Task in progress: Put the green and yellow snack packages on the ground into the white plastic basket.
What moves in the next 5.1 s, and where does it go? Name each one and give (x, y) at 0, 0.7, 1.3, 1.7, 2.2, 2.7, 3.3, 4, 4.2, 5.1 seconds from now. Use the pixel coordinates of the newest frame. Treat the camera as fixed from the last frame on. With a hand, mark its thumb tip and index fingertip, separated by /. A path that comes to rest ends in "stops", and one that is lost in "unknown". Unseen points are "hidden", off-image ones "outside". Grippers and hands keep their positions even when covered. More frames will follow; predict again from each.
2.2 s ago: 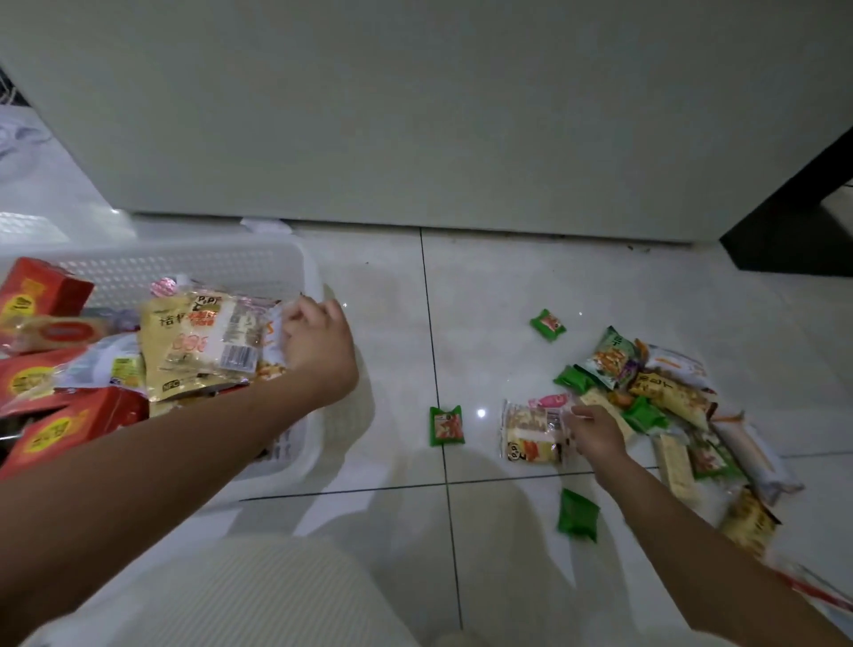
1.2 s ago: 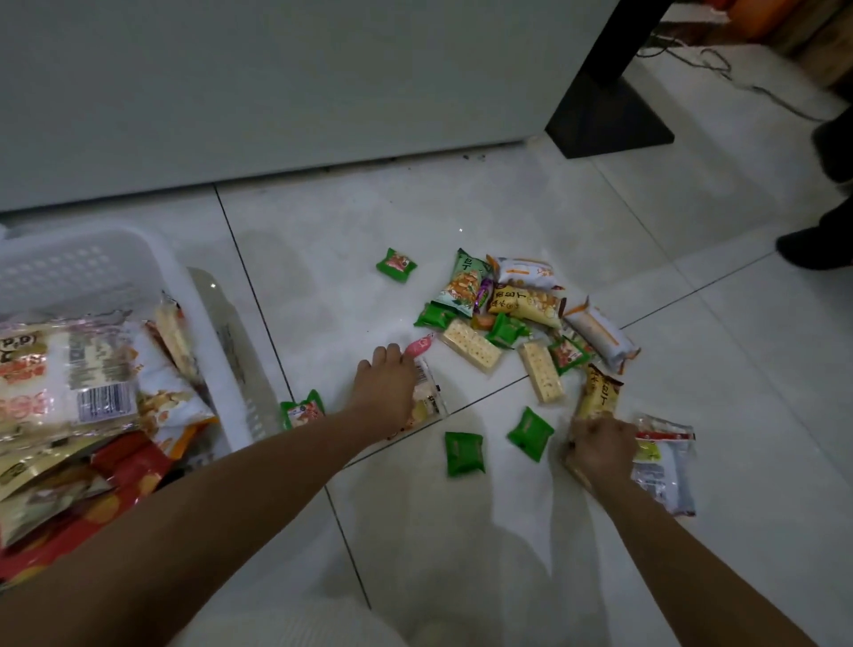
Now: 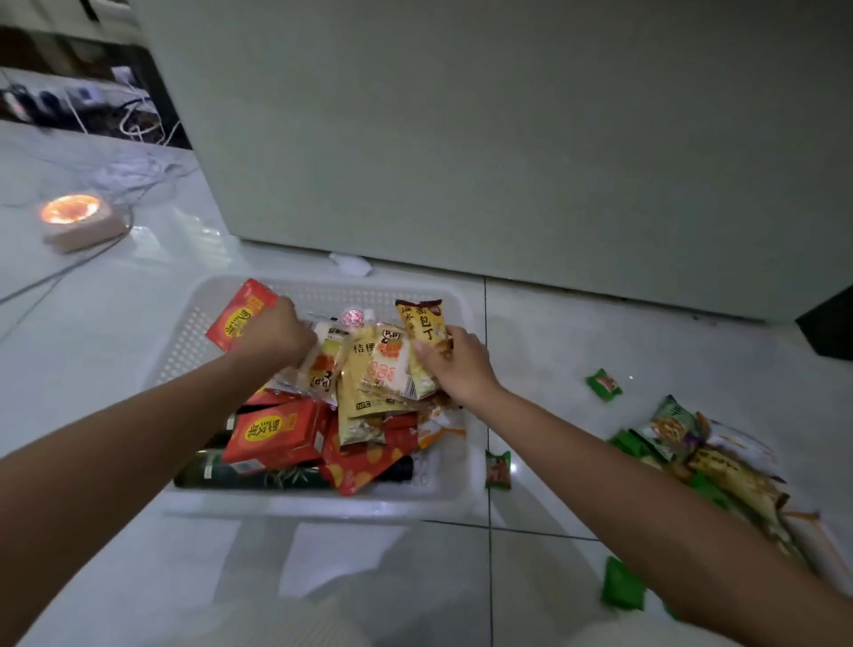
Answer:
clear square snack packet: (317, 363) (345, 347) hidden hidden hidden hidden hidden hidden hidden hidden
yellow snack bag with brown ends: (424, 334) (443, 349) stops
pair of small green packets: (624, 584) (624, 584) (624, 584) (640, 595) (718, 613) hidden hidden (347, 394) stops
silver snack bag with red edges: outside outside outside outside outside outside (386, 334) (337, 325) stops
clear pack of crackers: (661, 489) (661, 489) (661, 489) (661, 489) (661, 489) (661, 489) (661, 489) (661, 489) (661, 489) (661, 518)
left hand: (302, 336)/(294, 328) (635, 468)/(651, 405) (624, 595)/(646, 533) (637, 626)/(650, 545) (692, 625)/(748, 618) (664, 605)/(672, 575) (360, 394)/(338, 348) (620, 438)/(621, 376) (672, 525)/(697, 470) (635, 539)/(659, 484)
right hand: (413, 340)/(435, 334) outside outside outside outside outside (423, 360)/(449, 323) (789, 580)/(794, 559) outside outside

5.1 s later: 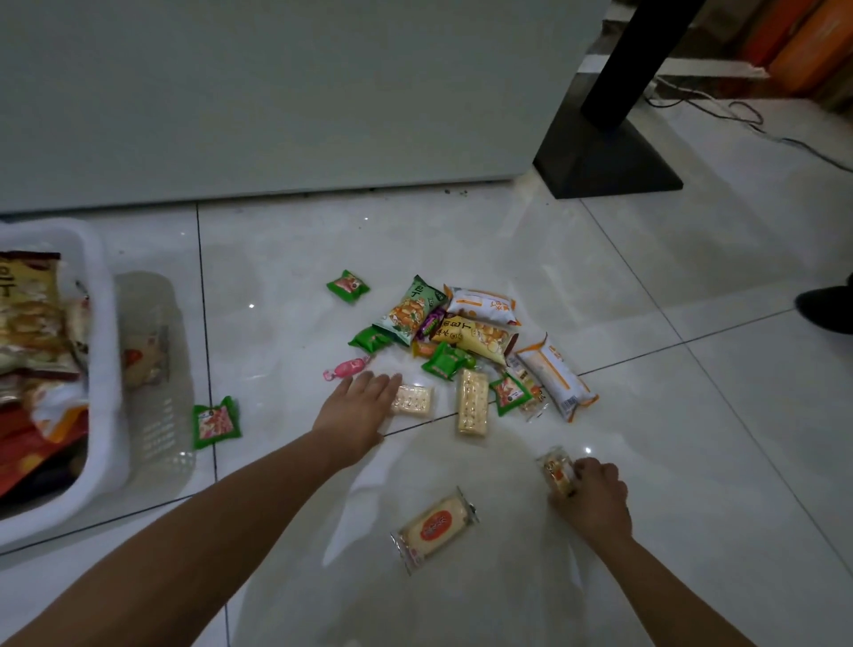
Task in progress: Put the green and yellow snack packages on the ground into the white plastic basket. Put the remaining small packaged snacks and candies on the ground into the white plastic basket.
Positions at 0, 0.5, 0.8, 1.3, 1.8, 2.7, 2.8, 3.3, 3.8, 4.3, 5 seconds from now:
clear pack of crackers: (408, 399) (341, 357) outside outside outside stops
wrapped biscuit with red oval label: (558, 472) (468, 418) (204, 251) outside (37, 483) stops
green snack bag: (413, 310) (413, 310) (413, 310) (413, 310) (413, 310) (413, 310) (418, 299) (403, 332) (120, 212) outside outside
yellow snack bag with brown ends: (475, 337) (475, 337) (475, 337) (475, 337) (475, 337) (475, 337) (459, 333) (455, 344) (307, 248) outside outside
left hand: (384, 430)/(397, 368) (333, 388)/(317, 355) outside outside (190, 321)/(141, 243) (421, 350)/(422, 307) (410, 348)/(420, 309) (380, 354)/(374, 333) (91, 252)/(64, 211) outside outside
right hand: (551, 492)/(574, 472) (461, 430)/(469, 419) (174, 266)/(207, 258) outside (355, 297)/(360, 241) (452, 359)/(463, 318) (453, 359)/(464, 320) (465, 363)/(471, 326) (319, 264)/(336, 243) outside (194, 202)/(200, 143)

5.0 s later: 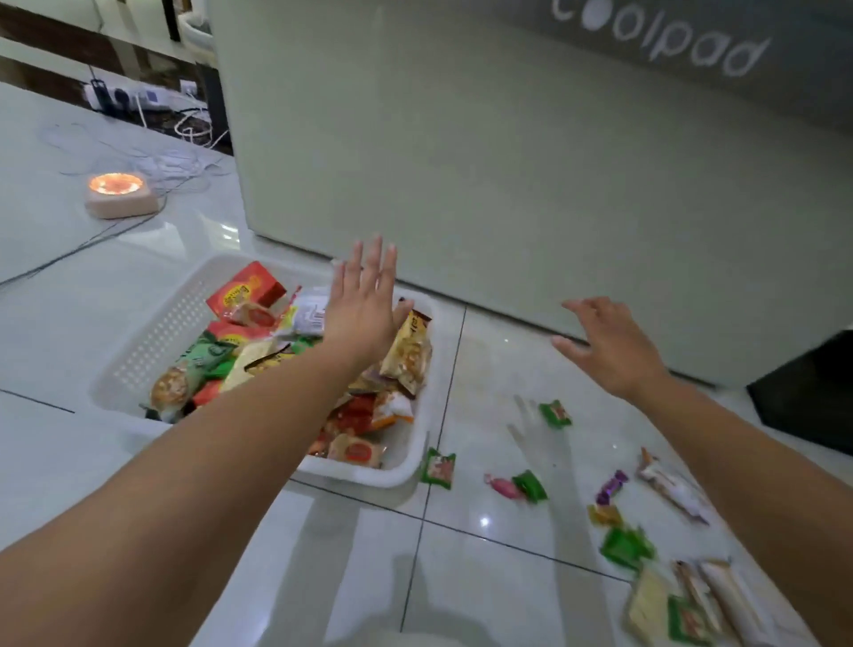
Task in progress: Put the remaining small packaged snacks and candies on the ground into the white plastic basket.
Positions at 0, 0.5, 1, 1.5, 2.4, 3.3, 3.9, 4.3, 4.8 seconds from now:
white and orange snack bag: (673, 487) (673, 487) (673, 487) (683, 490) (507, 298) (328, 348) (189, 386) stops
white and orange snack bag: (737, 600) (737, 600) (722, 582) (712, 584) (637, 407) (336, 361) stops
small clear-wrapped biscuit: (701, 596) (701, 596) (701, 596) (701, 596) (701, 596) (701, 596) (701, 596) (701, 596) (689, 609)
left hand: (410, 296)/(389, 244) (622, 449)/(628, 385) (650, 500)/(673, 442) (673, 510)/(685, 469) (497, 324)/(490, 288) (238, 375)/(258, 305) (545, 422)/(541, 365) (583, 559)/(579, 482) outside/(622, 608)
right hand: (554, 337)/(565, 304) (777, 571)/(798, 545) (716, 582)/(743, 571) (716, 588)/(741, 572) (639, 415)/(642, 388) (369, 343)/(375, 304) (689, 533)/(698, 511) (678, 606)/(698, 576) (691, 625)/(709, 616)

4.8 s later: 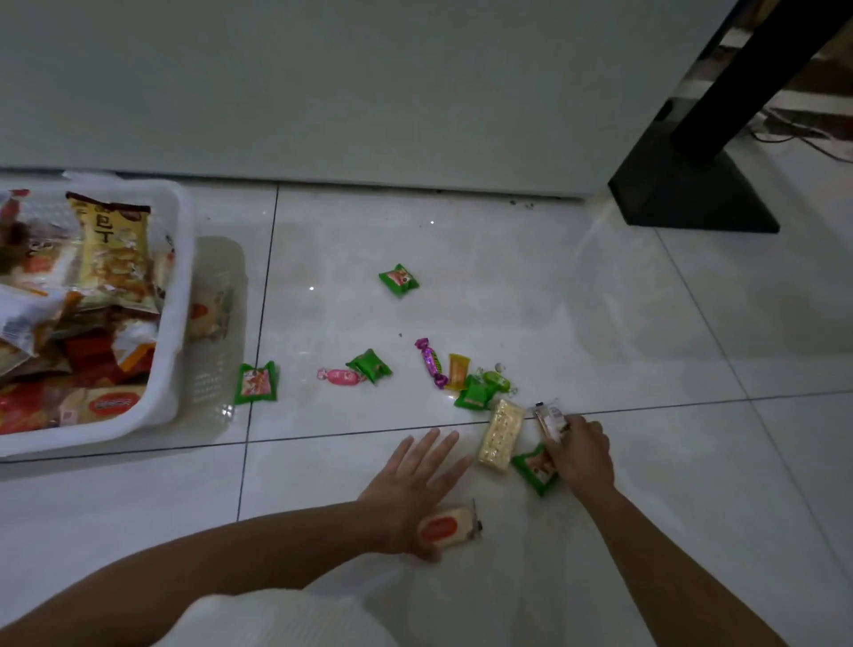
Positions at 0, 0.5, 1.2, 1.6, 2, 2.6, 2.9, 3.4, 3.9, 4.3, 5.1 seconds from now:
wrapped biscuit with red oval label: (446, 528) (384, 359) (86, 328) outside stops
small clear-wrapped biscuit: (550, 423) (543, 352) (62, 304) (119, 391) (119, 391) (119, 391) (119, 391) (119, 391) hidden hidden hidden
clear pack of crackers: (501, 434) (501, 434) (501, 434) (501, 434) (501, 434) (498, 408) (512, 325) (65, 281) (71, 394) stops
left hand: (441, 544)/(469, 451) (365, 378)/(370, 326) outside (87, 226)/(41, 155) (365, 357)/(351, 292) (322, 397)/(294, 334) (318, 333)/(307, 266) outside (35, 265)/outside (264, 303)/(240, 241) (323, 390)/(287, 337)
right hand: (547, 438)/(566, 423) (555, 377)/(561, 363) (14, 299)/(16, 227) (257, 274)/(268, 214) (509, 354)/(531, 310) (479, 429)/(522, 395) (490, 344)/(537, 323) (78, 328)/(53, 248) (164, 346)/(136, 275) (530, 404)/(577, 345) (438, 407)/(483, 347)

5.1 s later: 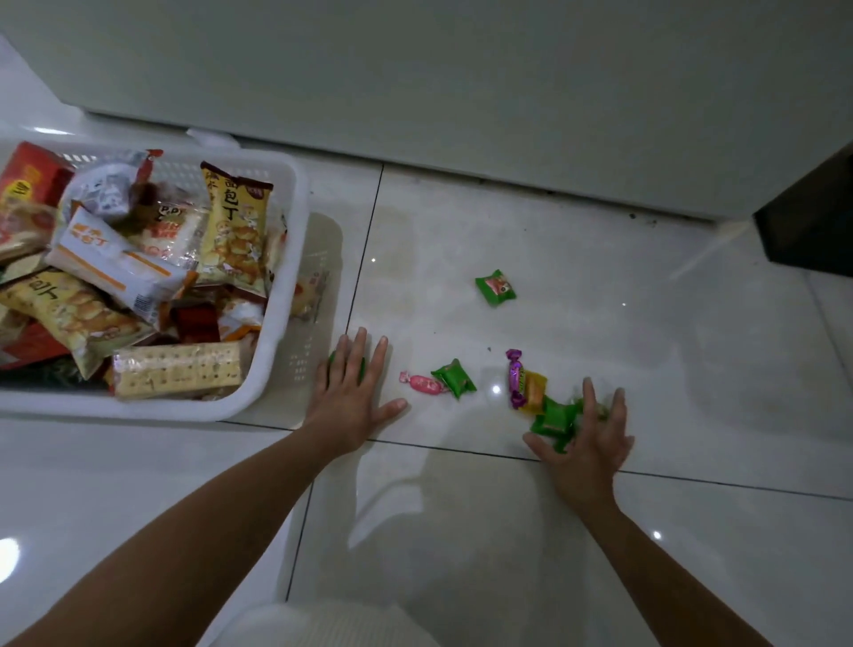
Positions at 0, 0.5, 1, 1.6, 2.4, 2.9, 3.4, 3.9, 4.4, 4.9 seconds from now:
handful of green, pink and purple candies: (453, 379) (441, 379) (442, 377) (461, 348) (467, 313) (420, 350) (413, 394) (418, 424) (406, 387) outside
handful of green and orange candies: (554, 416) (518, 385) (505, 383) (552, 397) (549, 402) (549, 419) (535, 447) (530, 445) (547, 429) (268, 239)
left hand: (406, 397)/(378, 335) (444, 407)/(423, 333) (458, 410)/(450, 334) (499, 385)/(498, 308) (507, 343)/(506, 302) (455, 372)/(459, 346) (440, 434)/(433, 406) (413, 474)/(426, 439) (386, 424)/(409, 385) (36, 221)/(7, 167)
right hand: (520, 437)/(583, 382) (487, 410)/(510, 349) (482, 397)/(484, 354) (534, 394)/(543, 373) (532, 397)/(544, 376) (532, 421)/(544, 395) (509, 461)/(530, 425) (508, 446)/(528, 425) (523, 438)/(539, 417) (176, 259)/(201, 210)

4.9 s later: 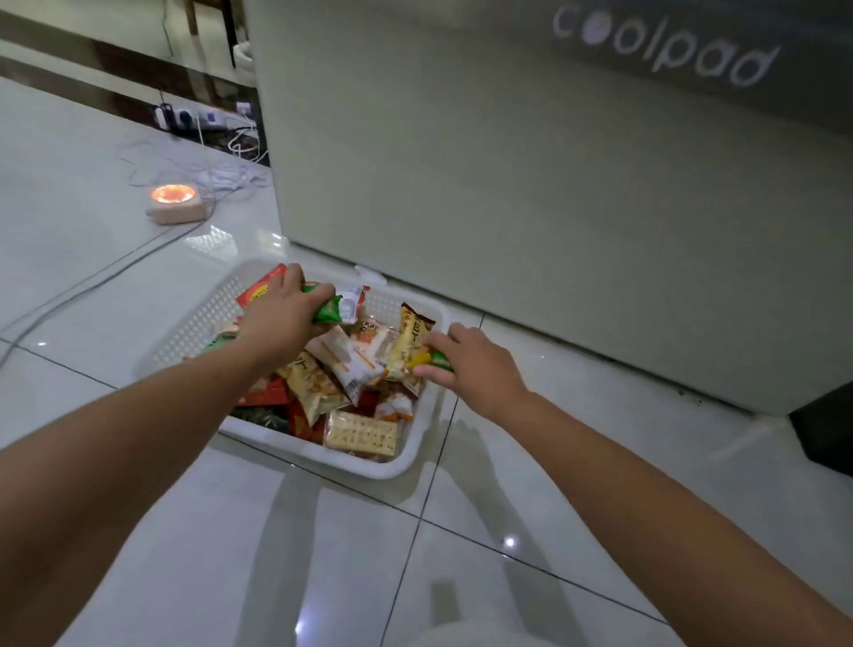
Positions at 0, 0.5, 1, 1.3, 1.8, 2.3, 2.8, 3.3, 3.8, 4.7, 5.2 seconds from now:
handful of green, pink and purple candies: (321, 306) (295, 313) stops
handful of green and orange candies: (431, 358) (359, 402) stops
left hand: (329, 325)/(326, 294) (323, 366)/(319, 298) (337, 331)/(332, 289) (298, 356)/(281, 314) (287, 378)/(270, 331) (322, 386)/(311, 336) (317, 380)/(306, 332) (301, 373)/(290, 325) (300, 387)/(309, 337) (311, 432)/(333, 395) (299, 445)/(327, 417)
right hand: (414, 365)/(423, 338) (372, 374)/(372, 324) (493, 403)/(486, 366) (437, 429)/(428, 392) (412, 456)/(409, 420) (415, 443)/(410, 410) (403, 418)/(404, 388) (393, 418)/(398, 404) (398, 402)/(417, 401) (413, 405)/(404, 383) (433, 422)/(446, 418)

